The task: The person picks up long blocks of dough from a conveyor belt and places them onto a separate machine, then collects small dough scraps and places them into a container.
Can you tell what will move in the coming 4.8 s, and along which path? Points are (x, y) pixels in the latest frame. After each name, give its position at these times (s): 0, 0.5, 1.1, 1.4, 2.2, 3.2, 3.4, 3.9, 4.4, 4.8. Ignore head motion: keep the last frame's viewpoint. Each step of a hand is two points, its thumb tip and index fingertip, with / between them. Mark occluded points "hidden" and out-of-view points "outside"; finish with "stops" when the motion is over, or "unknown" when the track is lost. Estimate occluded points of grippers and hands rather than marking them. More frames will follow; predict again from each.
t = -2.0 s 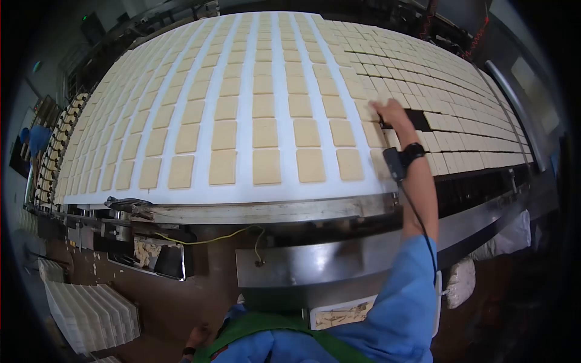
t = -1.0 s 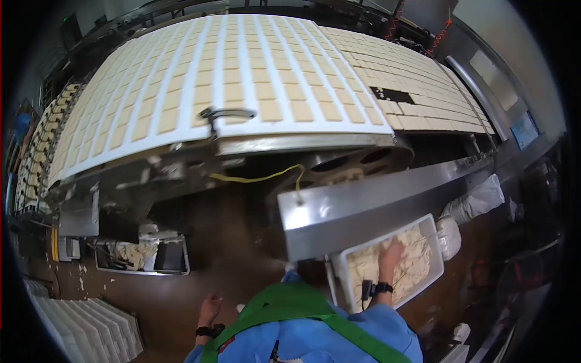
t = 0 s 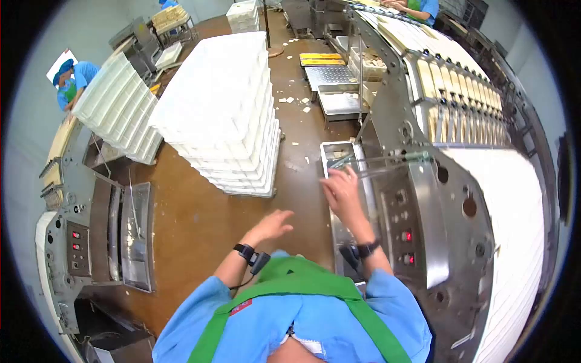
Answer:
left hand: (290, 229)/(292, 213) (319, 83)/(315, 81) (296, 38)/(290, 38) (289, 29)/(284, 30) outside outside outside outside (361, 0)/outside outside
right hand: (325, 186)/(323, 182) (337, 65)/(334, 65) (312, 26)/(310, 26) (317, 17)/(317, 17) outside outside outside (382, 4)/(385, 5) (386, 6)/(389, 8) outside/(391, 0)

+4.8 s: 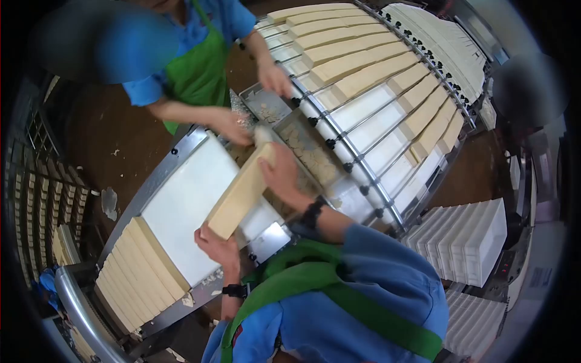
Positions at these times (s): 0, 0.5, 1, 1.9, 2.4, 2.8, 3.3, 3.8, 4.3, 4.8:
long dough block: (241, 193) (358, 107) (368, 101) hidden hidden hidden (379, 96) (379, 96) (379, 96) hidden
long dough block: (147, 270) (147, 270) (150, 267) (156, 259) (162, 258) (173, 238) (209, 210) (368, 133) (390, 115) (394, 117)
small dough scrap: hidden hidden hidden hidden hidden hidden hidden hidden (369, 127) (284, 159)
left hand: (228, 231)/(205, 221) (348, 129)/(337, 102) (351, 112)/(337, 94) (179, 286)/(169, 298) (175, 283)/(164, 294) (181, 274)/(162, 279) (203, 244)/(179, 236) (362, 156)/(351, 129) (372, 131)/(363, 113) (286, 168)/(272, 152)
right hand: (261, 160)/(271, 144) (380, 89)/(384, 86) (372, 111)/(377, 97) (153, 239)/(143, 234) (136, 239)/(130, 228) (158, 214)/(157, 198) (217, 183)/(224, 164) (388, 105)/(394, 105) (387, 126)/(394, 111) (310, 143)/(305, 123)

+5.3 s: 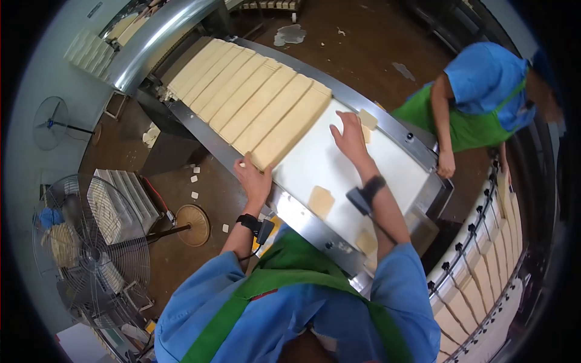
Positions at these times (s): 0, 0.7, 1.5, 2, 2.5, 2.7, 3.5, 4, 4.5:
long dough block: (292, 127) (296, 130) (361, 194) (406, 358) outside outside stops
long dough block: (272, 114) (272, 114) (272, 114) (272, 114) (272, 114) (272, 114) (272, 114) (300, 134) (328, 159)
left hand: (270, 167)/(249, 153) (278, 162)/(259, 143) (325, 201)/(331, 176) (390, 356)/(416, 351) outside/(416, 357) (396, 359)/(414, 354) (345, 212)/(340, 196) (281, 170)/(262, 151) (294, 180)/(286, 153)
right hand: (333, 127)/(337, 110) (313, 97)/(321, 89) (399, 205)/(415, 209) outside outside outside (413, 248)/(427, 234) (318, 106)/(328, 93) (360, 143)/(375, 145)

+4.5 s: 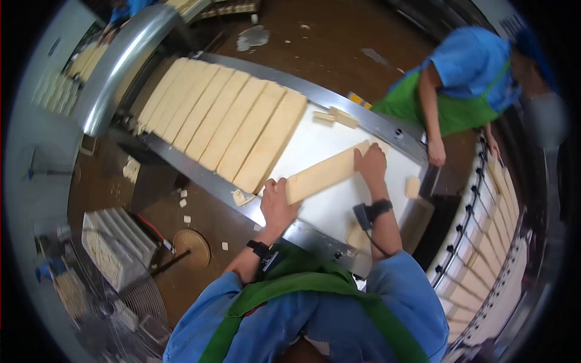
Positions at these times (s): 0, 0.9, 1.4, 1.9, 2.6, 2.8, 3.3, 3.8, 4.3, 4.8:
long dough block: (325, 173) (436, 297) (440, 307) (444, 311) stops
long dough block: (251, 131) (251, 131) (251, 131) (251, 131) (275, 144) (276, 143) (275, 145) (326, 176) (436, 277) (436, 334)
left hand: (297, 203)/(284, 179) (424, 301)/(445, 291) (437, 310)/(450, 298) (435, 290)/(448, 280) (260, 191)/(241, 183) (265, 184)/(243, 172) (268, 183)/(246, 169) (294, 194)/(289, 161) (400, 263)/(419, 248) (418, 334)/(431, 322)
right hand: (354, 151)/(369, 151) (459, 310)/(459, 311) (449, 312)/(457, 314) (454, 303)/(465, 298) (287, 150)/(289, 127) (292, 118)/(301, 103) (287, 114)/(296, 97) (361, 166)/(375, 165) (451, 281)/(453, 282) (446, 322)/(439, 321)

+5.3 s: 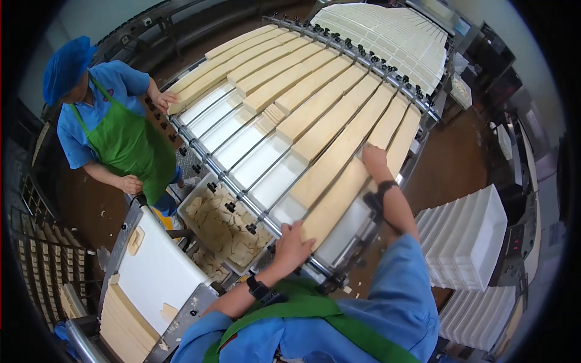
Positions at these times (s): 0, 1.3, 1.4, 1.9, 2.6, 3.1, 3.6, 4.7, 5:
long dough block: (336, 201) (351, 174) stops
long dough block: (134, 316) (134, 316) (134, 316) (136, 305) (145, 293) (159, 273) (212, 168) (233, 141) (233, 141)
left hand: (313, 241)/(300, 221) (184, 267)/(165, 258) (169, 288)/(153, 284) (152, 329)/(144, 336) (154, 321)/(140, 323) (163, 303)/(144, 298) (194, 203)/(175, 183) (214, 160)/(195, 146) (214, 157)/(196, 146)
right hand: (367, 153)/(367, 154) (284, 212)/(281, 185) (224, 225)/(212, 204) (119, 295)/(110, 287) (130, 271)/(128, 256) (150, 254)/(153, 237) (233, 128)/(247, 119) (253, 122)/(269, 106) (255, 119)/(272, 101)

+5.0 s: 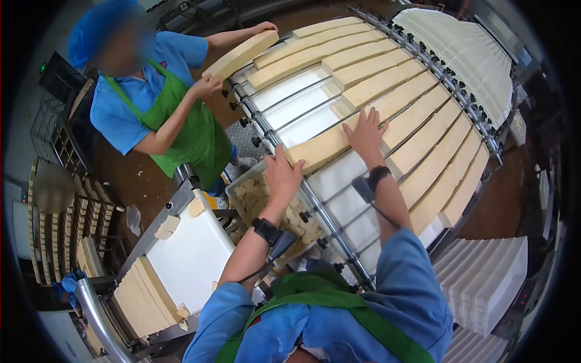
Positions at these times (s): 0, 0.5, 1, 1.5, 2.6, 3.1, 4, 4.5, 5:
long dough block: (322, 146) (332, 141) (330, 144) (345, 138) hidden (338, 141) stops
long dough block: (158, 290) (158, 290) (158, 290) (158, 290) (178, 277) (194, 263) (403, 267) (423, 243) (438, 239)
small dough scrap: hidden (291, 158) (232, 224) hidden hidden hidden hidden hidden hidden
small dough scrap: hidden hidden hidden hidden hidden hidden hidden (395, 278) (306, 261)
left hand: (300, 162)/(279, 144) (288, 160)/(282, 151) (239, 235)/(221, 223) (202, 294)/(190, 287) (177, 309)/(164, 313) (185, 294)/(168, 286) (383, 316)/(379, 285) (394, 282)/(394, 257) (305, 269)/(296, 253)
right hand: (345, 124)/(367, 110) (297, 166)/(304, 141) (295, 167)/(285, 146) (290, 164)/(286, 140) (148, 265)/(146, 253) (177, 249)/(183, 232) (440, 228)/(439, 225) (412, 263)/(427, 248) (379, 275)/(398, 254)

